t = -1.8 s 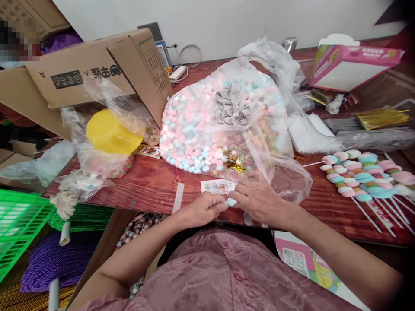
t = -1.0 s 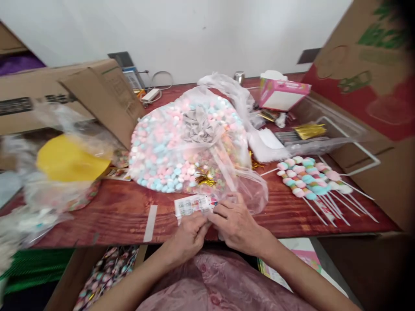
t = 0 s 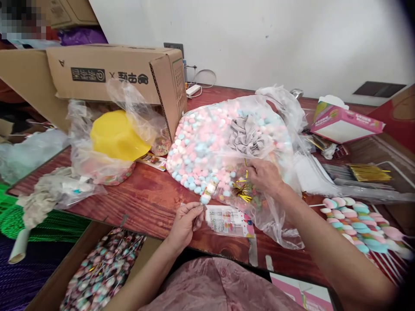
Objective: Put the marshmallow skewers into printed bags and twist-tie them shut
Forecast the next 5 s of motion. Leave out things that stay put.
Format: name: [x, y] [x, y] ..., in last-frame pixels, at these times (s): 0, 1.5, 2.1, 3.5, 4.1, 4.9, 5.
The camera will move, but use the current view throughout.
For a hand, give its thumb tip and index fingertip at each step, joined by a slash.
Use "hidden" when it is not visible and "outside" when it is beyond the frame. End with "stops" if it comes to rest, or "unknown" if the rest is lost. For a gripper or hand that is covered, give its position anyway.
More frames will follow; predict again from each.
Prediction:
marshmallow skewer in printed bag: [209, 192] [258, 202] [256, 211] [254, 207] [265, 216] outside outside
gold twist tie: [246, 168] [255, 219] [244, 228] [241, 219] [242, 217] [262, 267] [261, 269]
left hand: [205, 207]/[203, 213] [251, 215]/[247, 222] [248, 226]/[245, 229] [244, 223]/[245, 229] [248, 224]/[244, 235] [261, 297]/[252, 285] [263, 305]/[252, 291]
right hand: [250, 169]/[248, 174] [265, 218]/[262, 220] [247, 230]/[249, 233] [248, 227]/[240, 217] [244, 231]/[246, 233] [282, 299]/[257, 294] [279, 299]/[256, 294]

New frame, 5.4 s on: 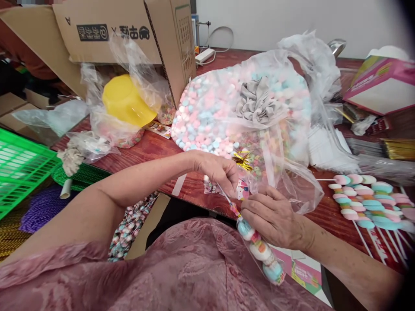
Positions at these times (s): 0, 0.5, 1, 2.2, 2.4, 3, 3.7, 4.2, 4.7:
marshmallow skewer in printed bag: [257, 244] [256, 205] [251, 177] hidden hidden hidden hidden hidden hidden
pastel marshmallow skewer with white tip: hidden hidden hidden hidden hidden hidden [362, 218] [327, 206] [292, 194]
left hand: [236, 207]/[233, 200] [270, 189]/[273, 186] [253, 186]/[262, 172] unknown
right hand: [248, 216]/[242, 218] [266, 181]/[261, 189] [267, 177]/[261, 181] [218, 214]/[216, 222] [298, 211]/[290, 208] [334, 180]/[328, 181] [391, 217]/[386, 223] unknown

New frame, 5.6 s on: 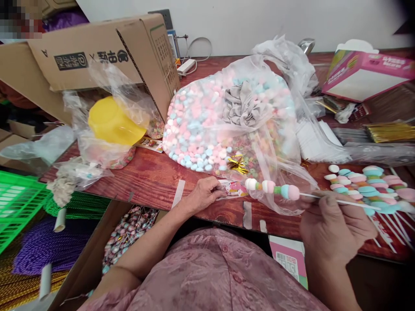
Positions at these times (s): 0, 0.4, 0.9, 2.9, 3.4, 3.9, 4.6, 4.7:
pastel marshmallow skewer with white tip: [278, 190] [266, 190] [260, 196] [248, 200] [239, 207] stops
clear printed candy bag: [230, 188] [230, 188] [229, 188] [237, 204] [234, 206] [241, 216] [252, 217] [252, 216]
left hand: [224, 192]/[221, 194] [225, 193]/[222, 194] [227, 194]/[224, 195] [240, 213]/[234, 200] [235, 211]/[230, 205] [252, 234]/[246, 220] [255, 230]/[245, 219] [256, 230]/[244, 218]
right hand: [324, 196]/[322, 195] [305, 197]/[304, 193] [295, 199]/[293, 196] [276, 199]/[273, 197] [265, 219]/[260, 221] [254, 206]/[251, 209] [259, 191]/[257, 197] [257, 192]/[255, 198]

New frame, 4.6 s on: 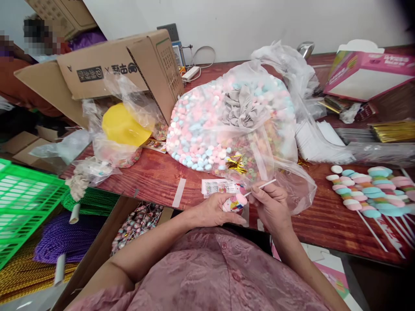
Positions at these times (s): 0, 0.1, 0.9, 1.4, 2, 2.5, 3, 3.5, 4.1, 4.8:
pastel marshmallow skewer with white tip: [233, 204] [234, 203] [229, 205] [222, 205] [224, 204] [226, 204] [217, 194] [222, 200] stops
clear printed candy bag: [233, 204] [234, 203] [229, 205] [223, 205] [224, 204] [226, 204] [215, 196] [222, 201] stops
left hand: [247, 225]/[240, 215] [249, 224]/[239, 214] [242, 222]/[236, 204] [240, 223]/[238, 207] [239, 220]/[236, 213] [233, 204]/[234, 209] [220, 182]/[224, 186] [223, 188]/[232, 191] [225, 183]/[229, 190] [223, 205]/[222, 210]
right hand: [252, 187]/[250, 193] [249, 188]/[248, 195] [240, 189]/[245, 201] [235, 192]/[232, 191] [233, 194]/[238, 202] [241, 185]/[245, 195] [232, 189]/[232, 182] [227, 187]/[222, 184] [231, 182]/[225, 175] [227, 198]/[229, 208]

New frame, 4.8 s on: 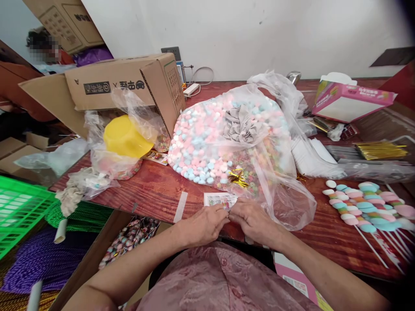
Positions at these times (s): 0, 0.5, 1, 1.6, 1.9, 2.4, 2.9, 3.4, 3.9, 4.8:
pastel marshmallow skewer with white tip: [226, 216] [204, 235] [196, 212] [198, 207] [205, 205] [205, 212] [209, 208] [217, 203] [212, 206] [214, 233]
clear printed candy bag: [226, 216] [202, 236] [195, 213] [197, 210] [203, 208] [205, 214] [208, 210] [216, 206] [211, 207] [212, 234]
gold twist tie: hidden hidden hidden hidden hidden hidden [218, 185] [217, 193] [212, 191] [231, 223]
left hand: [229, 221]/[227, 227] [227, 228]/[220, 235] [206, 198]/[206, 206] [207, 192]/[209, 197] [213, 191]/[214, 197] [213, 199]/[214, 204] [217, 192]/[218, 196] [216, 200]/[220, 204] [217, 197]/[218, 201] [230, 232]/[229, 231]
right hand: [231, 213]/[233, 224] [231, 220]/[225, 225] unknown

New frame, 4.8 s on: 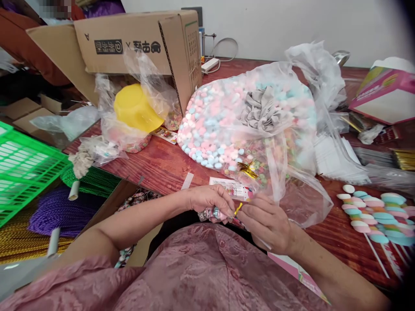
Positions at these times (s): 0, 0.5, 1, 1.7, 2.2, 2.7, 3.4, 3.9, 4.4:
pastel marshmallow skewer with white tip: [219, 215] [219, 216] [211, 207] [227, 175] [214, 194] hidden hidden hidden hidden
clear printed candy bag: [217, 215] [217, 215] [211, 207] [225, 179] [213, 196] hidden hidden hidden hidden
gold twist tie: [238, 209] [237, 223] [218, 213] [235, 165] hidden hidden hidden hidden hidden
pastel marshmallow skewer with blue and pink pieces: hidden hidden hidden hidden hidden hidden [397, 222] [405, 228] hidden
left hand: [236, 217]/[234, 216] [240, 232]/[237, 222] [204, 179]/[196, 177] [234, 184]/[234, 148] [211, 198]/[218, 198] [145, 212]/[153, 209] [231, 189]/[236, 193] [230, 191]/[234, 195] [227, 191]/[227, 195]

